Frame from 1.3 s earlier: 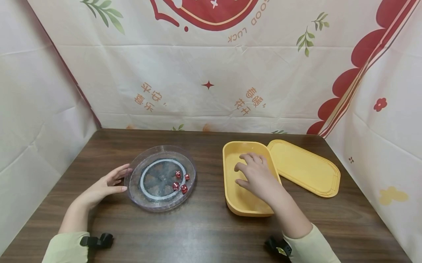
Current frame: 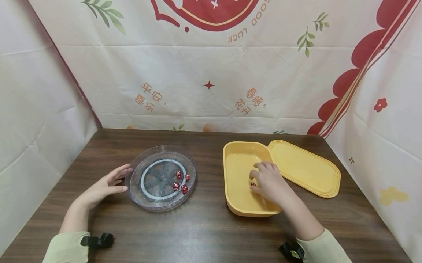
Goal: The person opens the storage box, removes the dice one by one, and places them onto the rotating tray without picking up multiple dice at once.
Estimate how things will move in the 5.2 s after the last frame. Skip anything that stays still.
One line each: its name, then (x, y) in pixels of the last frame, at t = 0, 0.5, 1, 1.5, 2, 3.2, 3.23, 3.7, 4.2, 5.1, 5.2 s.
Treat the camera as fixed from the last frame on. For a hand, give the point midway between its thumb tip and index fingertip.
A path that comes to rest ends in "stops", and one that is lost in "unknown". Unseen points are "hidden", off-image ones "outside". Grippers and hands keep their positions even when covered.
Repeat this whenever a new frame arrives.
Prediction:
red die: (253, 186) (253, 185) (254, 185) (254, 184) (254, 182) (235, 176) (235, 176) (229, 174) (217, 174) (198, 176) (196, 177)
right hand: (257, 184) (259, 188) (260, 188) (259, 188) (259, 186) (242, 178) (241, 177) (237, 176) (226, 176) (205, 175) (203, 175)

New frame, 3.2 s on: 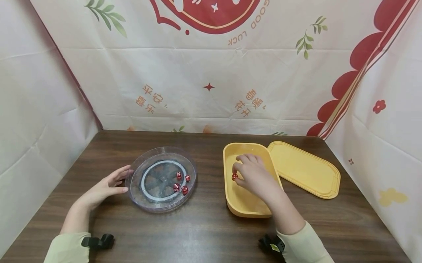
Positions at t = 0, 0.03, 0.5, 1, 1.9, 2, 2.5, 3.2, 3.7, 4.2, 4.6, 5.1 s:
red die: (235, 177) (235, 177) (229, 175) (218, 175) (198, 177) (196, 177) (188, 178) (181, 179) stops
right hand: (242, 178) (241, 178) (237, 177) (226, 177) (205, 176) (204, 176) (196, 179) (190, 181) (191, 178) (193, 178) (196, 179) (206, 180)

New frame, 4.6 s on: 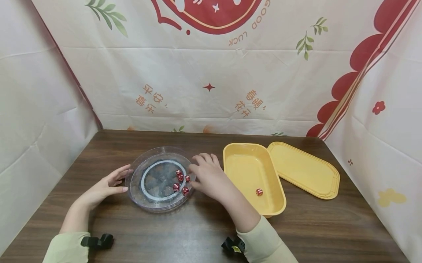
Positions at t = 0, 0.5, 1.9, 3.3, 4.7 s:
right hand: (196, 179) (206, 180) (234, 181) (258, 186) (265, 194)

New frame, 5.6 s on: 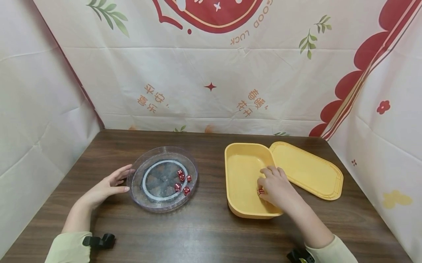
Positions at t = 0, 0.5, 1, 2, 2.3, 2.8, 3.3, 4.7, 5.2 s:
red die: (261, 191) (260, 190) (257, 187) (237, 182) (229, 181) (215, 181) (204, 182) (175, 194) hidden
right hand: (267, 194) (266, 193) (263, 189) (244, 184) (235, 183) (222, 182) (210, 183) (182, 195) unknown

